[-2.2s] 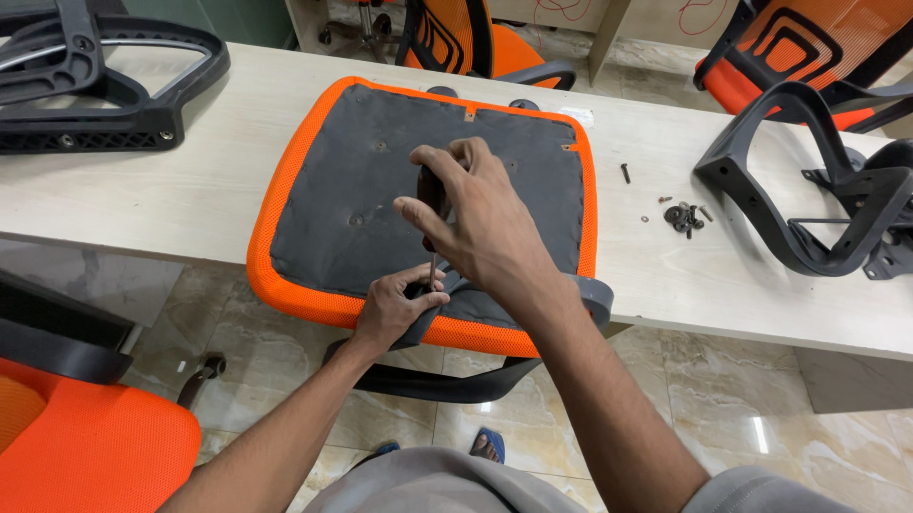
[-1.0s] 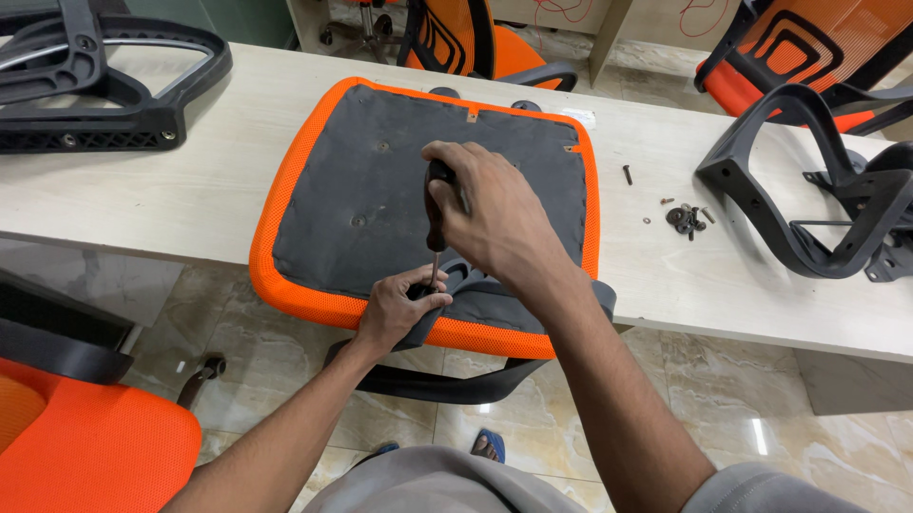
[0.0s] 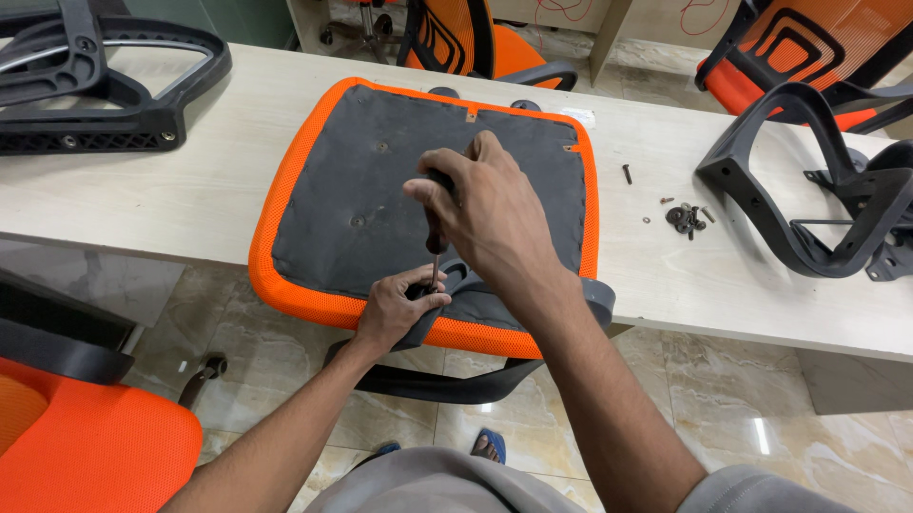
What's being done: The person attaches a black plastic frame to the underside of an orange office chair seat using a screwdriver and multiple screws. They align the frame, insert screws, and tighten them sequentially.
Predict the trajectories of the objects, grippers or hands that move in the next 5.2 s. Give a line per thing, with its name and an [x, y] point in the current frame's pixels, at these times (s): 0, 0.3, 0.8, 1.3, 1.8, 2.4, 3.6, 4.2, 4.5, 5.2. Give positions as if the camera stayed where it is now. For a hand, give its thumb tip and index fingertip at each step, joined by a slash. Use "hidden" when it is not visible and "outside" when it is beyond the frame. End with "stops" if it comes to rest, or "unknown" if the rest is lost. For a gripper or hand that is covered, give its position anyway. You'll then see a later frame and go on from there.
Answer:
black-handled screwdriver: [437, 225] [438, 227] [444, 228] [431, 227] [435, 222] [463, 228] [447, 232] [438, 232] [416, 232] [423, 236]
right hand: [416, 192]/[433, 174] [423, 188]/[430, 156] [409, 191]/[441, 156] [432, 222]/[428, 202] [433, 191]/[427, 181] [441, 175]/[469, 173] [419, 186]/[452, 165] [411, 174]/[456, 179] [382, 160]/[386, 188] [381, 160]/[388, 197]

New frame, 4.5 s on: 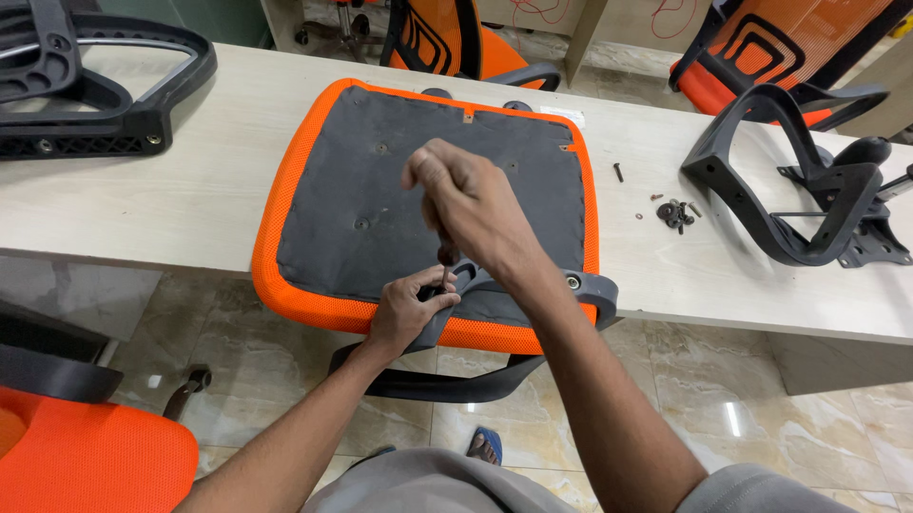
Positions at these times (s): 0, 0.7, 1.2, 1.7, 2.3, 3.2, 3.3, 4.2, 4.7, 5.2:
black-handled screwdriver: [445, 239] [450, 242] [445, 226] [457, 233] [455, 240] [453, 228] [449, 222] [450, 230] [442, 223] [454, 219]
right hand: [413, 168]/[412, 195] [409, 168]/[413, 205] [423, 190]/[408, 172] [433, 201]/[426, 172] [421, 203]/[435, 168] [414, 168]/[417, 176] [400, 170]/[419, 165] [419, 193]/[437, 169] [400, 184]/[422, 181] [424, 183]/[418, 161]

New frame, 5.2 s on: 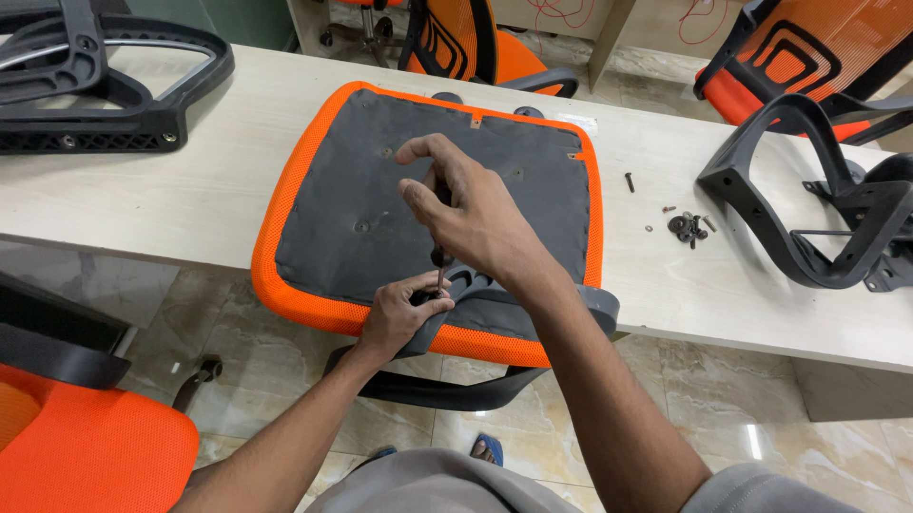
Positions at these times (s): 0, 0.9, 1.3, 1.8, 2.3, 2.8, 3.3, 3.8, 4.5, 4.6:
black-handled screwdriver: [441, 228] [432, 234] [438, 229] [445, 235] [438, 232] [427, 236] [455, 224] [446, 230] [502, 208] [517, 192]
right hand: [409, 191]/[407, 169] [388, 199]/[427, 187] [399, 198]/[401, 176] [424, 211]/[426, 176] [398, 202]/[439, 183] [378, 213]/[383, 191] [432, 192]/[460, 174] [409, 178]/[427, 187] [522, 172]/[518, 154] [554, 162]/[554, 144]

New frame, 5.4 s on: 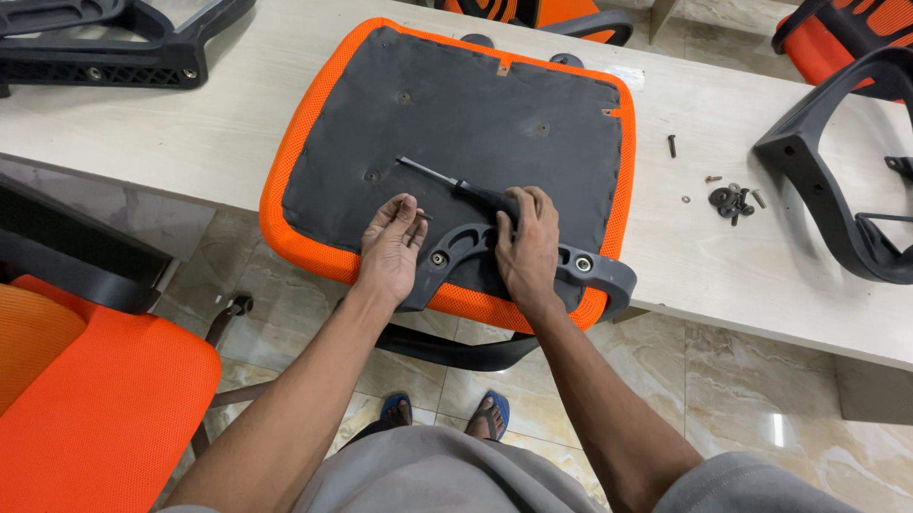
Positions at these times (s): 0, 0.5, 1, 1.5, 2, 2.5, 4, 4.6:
long dark bolt: [422, 215] [422, 226] [423, 227] [484, 212] [651, 226] [712, 211] [697, 193] [704, 189]
small metal washer: [438, 258] hidden hidden hidden [668, 245] [758, 233] [726, 206] [720, 203]
left hand: [411, 203]/[404, 201] [408, 214]/[403, 212] [413, 215]/[410, 212] [478, 193]/[473, 191] [658, 205]/[642, 204] [721, 191]/[706, 192] [710, 196]/[699, 184] [718, 192]/[714, 179]
right hand: [496, 213]/[504, 193] [435, 264]/[441, 258] [473, 237]/[484, 242] [565, 233]/[552, 263] [694, 230]/[685, 233] [782, 222]/[766, 220] [713, 242]/[723, 212] [702, 243]/[711, 212]

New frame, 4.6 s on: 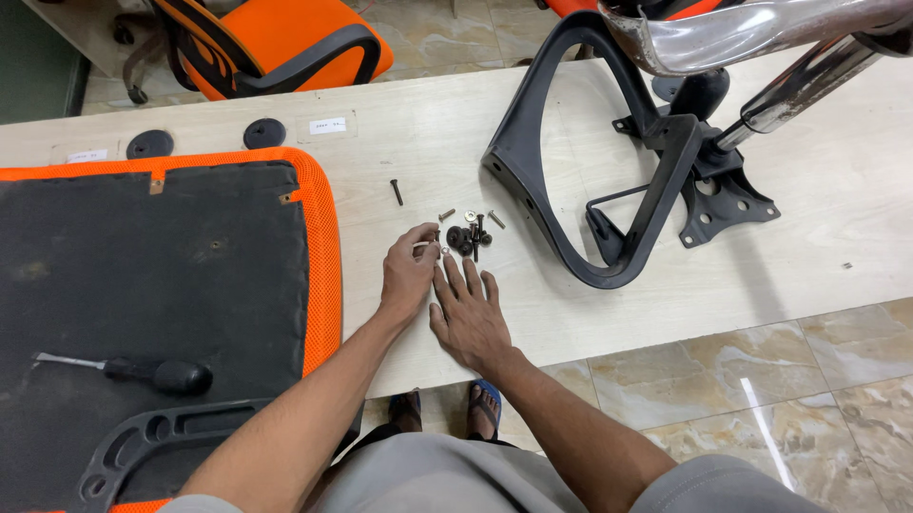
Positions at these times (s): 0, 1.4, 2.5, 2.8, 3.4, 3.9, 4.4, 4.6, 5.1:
black-handled screwdriver: [128, 370] [128, 370] [128, 370] [128, 370] [113, 367] [100, 413] [145, 430] [140, 433] [110, 429]
long dark bolt: [425, 244] [386, 293] [365, 361] stops
small metal washer: [442, 256] [417, 258] stops
left hand: [435, 246]/[434, 228] [379, 306]/[388, 290] [101, 339]/[122, 304] [49, 376]/[85, 350] [80, 399]/[75, 362] [129, 419]/[133, 374] [192, 445]/[204, 405] [209, 439]/[218, 411] [229, 436]/[234, 418]
right hand: [433, 309]/[440, 267] [406, 339]/[415, 306] [158, 360]/[188, 308] [88, 406]/[104, 358] [109, 361]/[154, 327] outside/[82, 369] [73, 384]/[112, 399] [67, 384]/[101, 398] [28, 384]/[46, 414]

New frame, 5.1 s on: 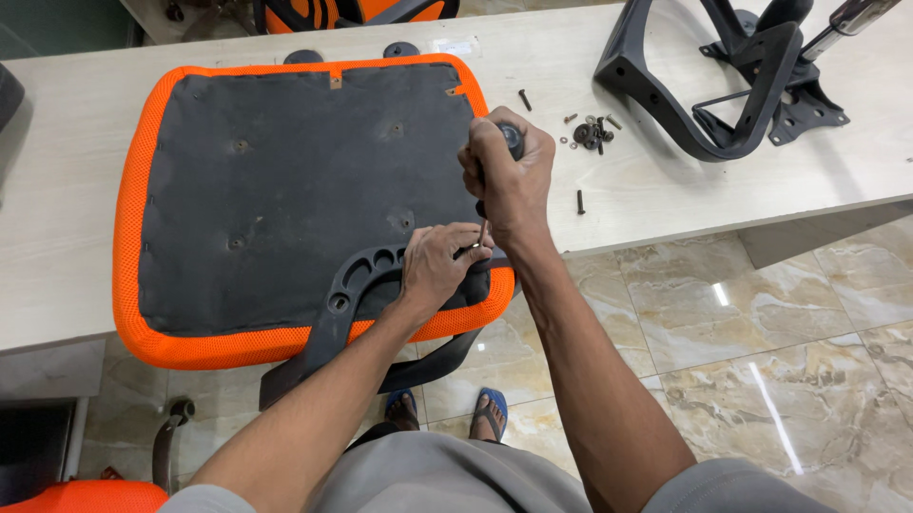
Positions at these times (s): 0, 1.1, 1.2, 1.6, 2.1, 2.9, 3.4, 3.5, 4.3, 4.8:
black-handled screwdriver: [492, 188] [470, 203] [473, 199] [484, 166] [475, 190] [466, 203] [468, 185] stops
right hand: [480, 126]/[479, 156] [434, 127]/[474, 179] [428, 109]/[461, 160] [457, 98]/[450, 170] [437, 110]/[476, 137] [425, 115]/[458, 188] [448, 148]/[460, 135] [454, 159]/[439, 142] [440, 148]/[440, 161] [443, 161]/[444, 130]

